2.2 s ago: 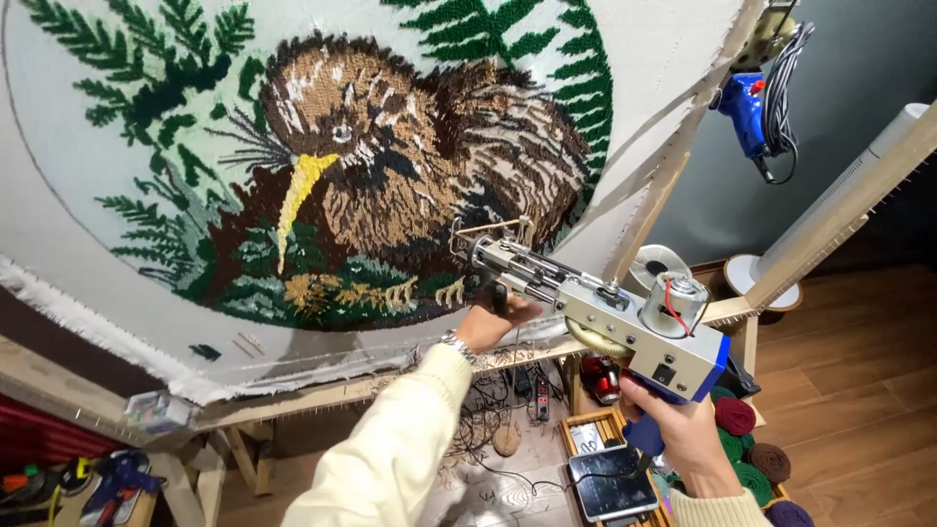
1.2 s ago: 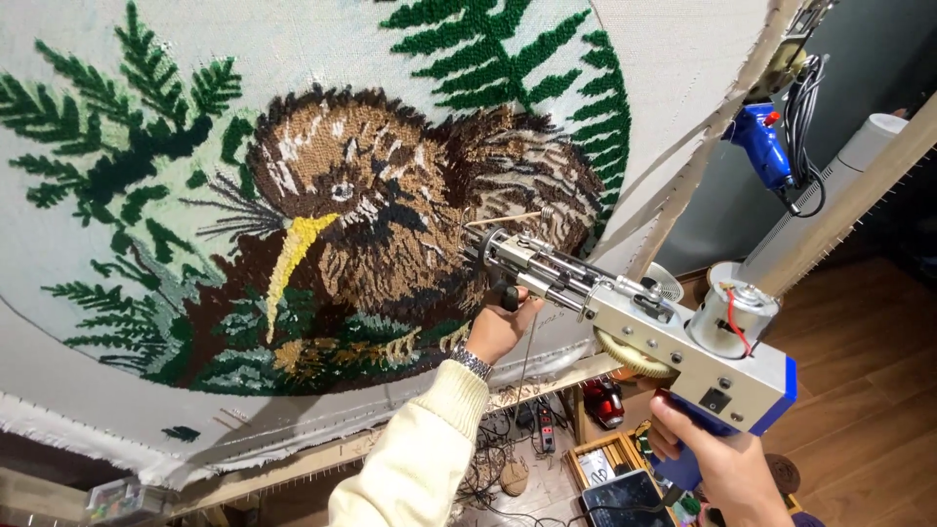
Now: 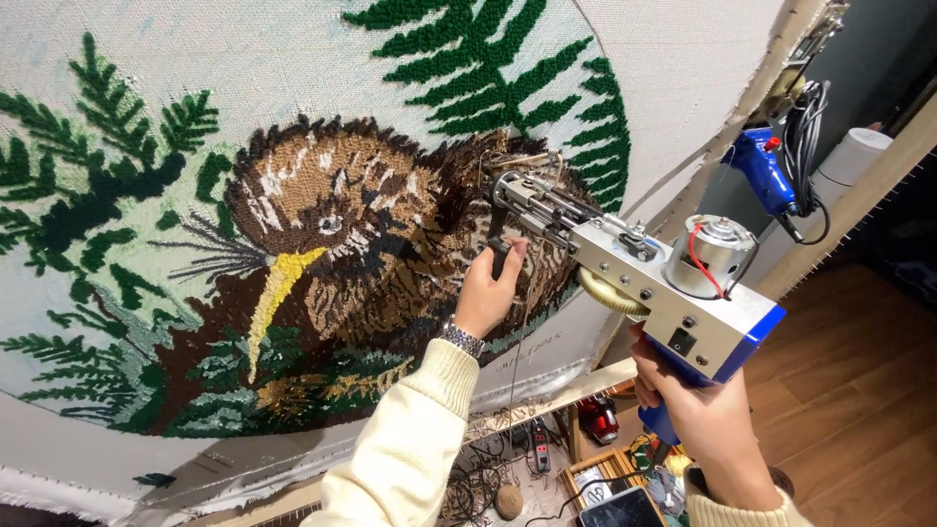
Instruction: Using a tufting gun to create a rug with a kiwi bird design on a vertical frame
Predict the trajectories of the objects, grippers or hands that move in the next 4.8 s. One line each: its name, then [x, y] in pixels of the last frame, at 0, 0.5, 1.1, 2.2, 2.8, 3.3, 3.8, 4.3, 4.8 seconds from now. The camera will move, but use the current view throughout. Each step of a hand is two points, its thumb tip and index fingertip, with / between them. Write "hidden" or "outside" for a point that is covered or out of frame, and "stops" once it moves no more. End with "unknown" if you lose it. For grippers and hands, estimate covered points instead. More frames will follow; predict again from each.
white and blue tufting gun: [644, 281] [703, 291] [688, 299] [692, 300] [695, 301] [697, 303] [700, 295] [688, 274] [663, 256]
left hand: [516, 256]/[526, 252] [484, 182]/[476, 165] [487, 166]/[476, 163] [458, 186]/[455, 184] [459, 187]/[459, 183] [488, 213]/[493, 210] [514, 230]/[509, 224] [551, 251]/[569, 271] [539, 241]/[554, 258]
right hand: [637, 353]/[643, 328] [697, 370]/[703, 350] [688, 375]/[694, 360] [699, 383]/[703, 364] [703, 384]/[708, 367] [705, 389]/[708, 371] [707, 382]/[711, 357] [692, 364]/[700, 341] [661, 353]/[672, 329]

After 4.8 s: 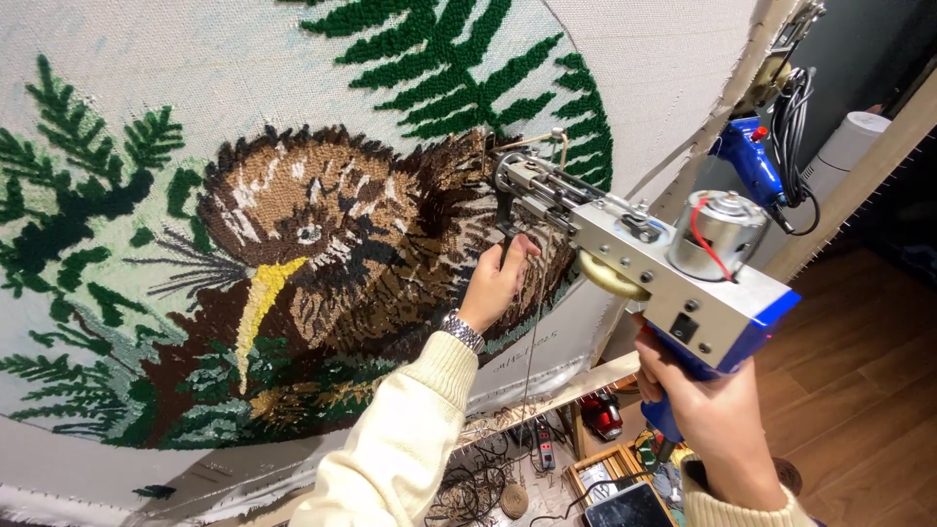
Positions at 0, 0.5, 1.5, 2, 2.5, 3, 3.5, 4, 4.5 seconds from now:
white and blue tufting gun: [641, 253] [597, 246] [615, 246] [699, 279] [659, 291] [619, 270] [561, 254] [571, 256] [598, 259]
left hand: [520, 241]/[538, 258] [500, 220]/[514, 234] [514, 224]/[524, 208] [581, 248]/[589, 249] [563, 278]/[564, 271] [541, 267]/[544, 260] [514, 248]/[510, 233] [513, 240]/[516, 234] [516, 235]/[521, 237]
right hand: [637, 352]/[649, 327] [585, 327]/[584, 314] [607, 323]/[615, 312] [700, 366]/[694, 345] [671, 381]/[664, 346] [625, 360]/[629, 344] [566, 344]/[589, 295] [570, 355]/[574, 322] [600, 348]/[612, 318]

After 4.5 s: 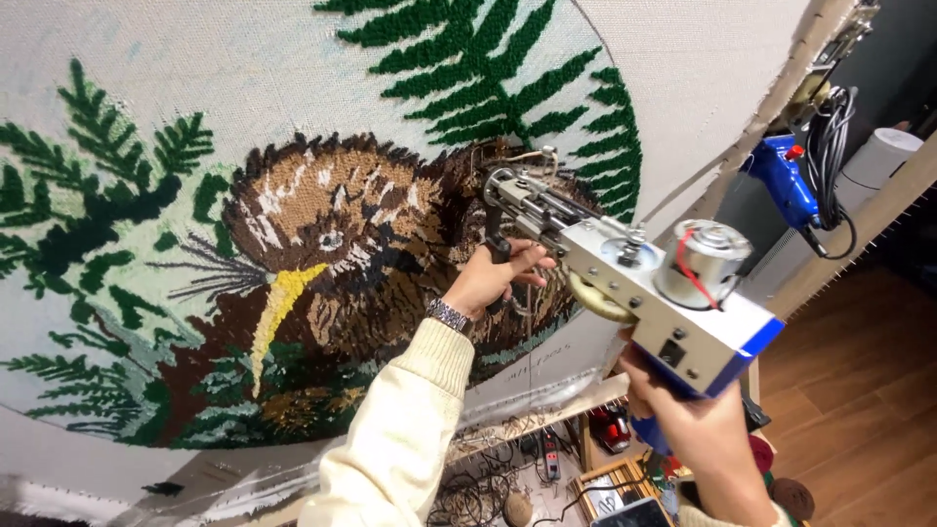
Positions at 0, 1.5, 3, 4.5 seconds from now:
white and blue tufting gun: [627, 275] [598, 265] [689, 293] [602, 249]
left hand: [541, 247]/[545, 247] [546, 252]/[550, 243] [586, 295]/[591, 274] [539, 238]/[543, 231]
right hand: [629, 369]/[641, 337] [615, 351]/[634, 293] [699, 383]/[687, 354] [654, 342]/[653, 293]

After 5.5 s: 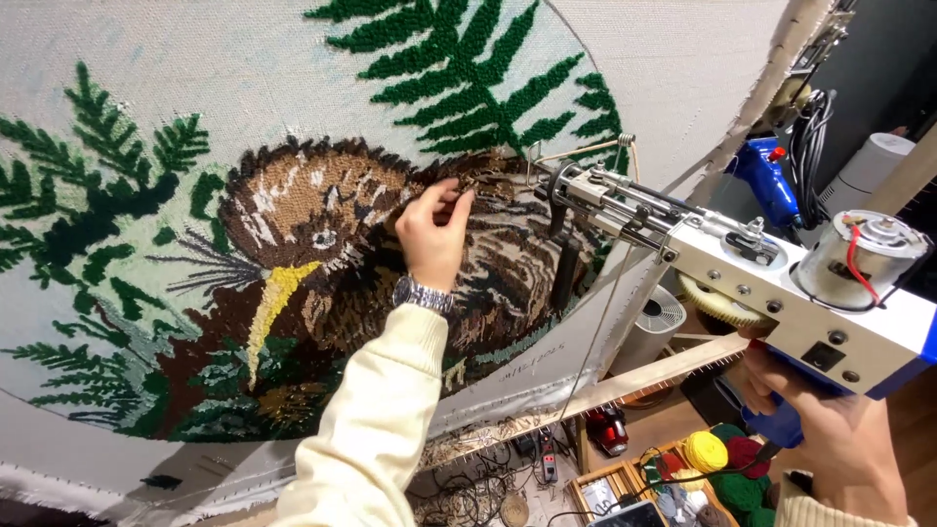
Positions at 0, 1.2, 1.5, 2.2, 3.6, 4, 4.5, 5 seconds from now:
white and blue tufting gun: [744, 272] [728, 286] [709, 289] [690, 283] [676, 270] [663, 255] [614, 247] [584, 250]
left hand: [470, 196]/[457, 183] [461, 206]/[458, 198] [467, 189]/[460, 175] [489, 210]/[468, 202] [566, 271]/[571, 270] [570, 261]/[566, 254] [558, 248]/[551, 238] [528, 241]/[522, 226]
right hand: [745, 353]/[745, 327] [749, 368]/[754, 337] [737, 375]/[735, 335] [715, 373]/[732, 338] [699, 356]/[707, 326] [685, 340]/[699, 298] [641, 331]/[667, 247] [660, 321]/[675, 318]

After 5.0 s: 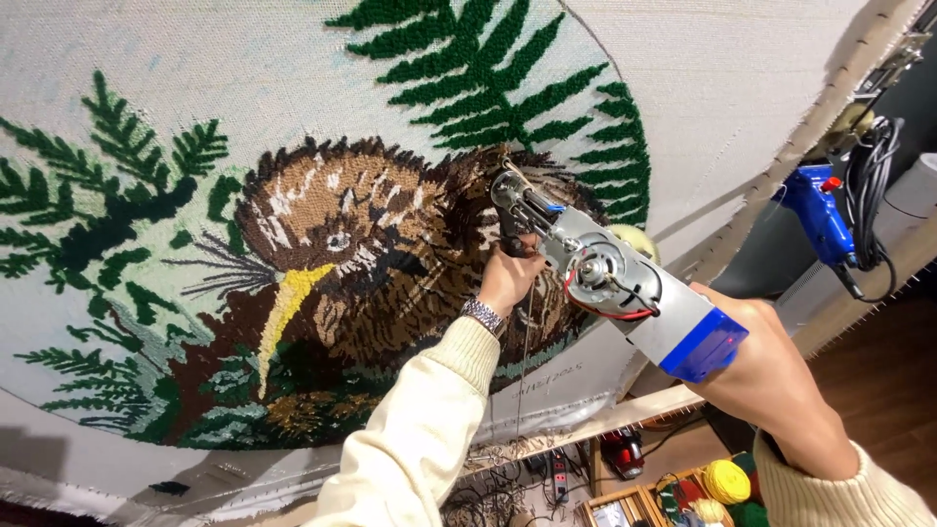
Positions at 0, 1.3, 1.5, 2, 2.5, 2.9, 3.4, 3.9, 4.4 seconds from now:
white and blue tufting gun: [603, 271] [743, 283] [709, 282] [665, 267] [636, 270] [619, 271] [631, 268] [747, 286] [692, 280]
left hand: [543, 258]/[538, 243] [606, 291]/[612, 276] [602, 296]/[601, 274] [593, 270]/[588, 261] [571, 258]/[567, 250] [563, 256]/[556, 248] [562, 246]/[558, 242] [608, 277]/[611, 277] [603, 294]/[602, 272]
right hand: [685, 352]/[702, 350] [767, 366]/[765, 343] [733, 365]/[748, 325] [692, 350]/[714, 280] [659, 352]/[687, 299] [673, 365]/[696, 322] [670, 360]/[695, 287] [762, 364]/[763, 352] [716, 363]/[737, 365]

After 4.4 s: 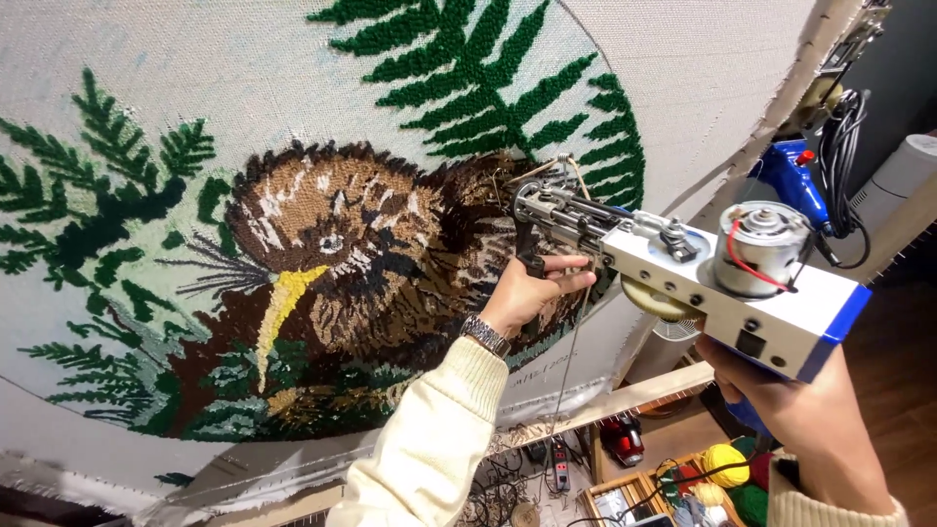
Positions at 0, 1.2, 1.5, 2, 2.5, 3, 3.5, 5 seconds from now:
white and blue tufting gun: [676, 266] [624, 250] [624, 245] [668, 252] [701, 271] [658, 255] [624, 252] [733, 270]
left hand: [590, 282]/[590, 261] [556, 244]/[556, 239] [555, 240]/[556, 230] [573, 249]/[580, 260] [596, 284]/[602, 277] [585, 270]/[584, 260] [568, 254]/[575, 247] [603, 275]/[607, 275]
right hand: [699, 348]/[720, 349] [644, 334]/[666, 266] [648, 333]/[665, 261] [696, 331]/[707, 311] [730, 352]/[736, 335] [685, 336]/[707, 343] [655, 344]/[684, 260] [747, 351]/[753, 316]

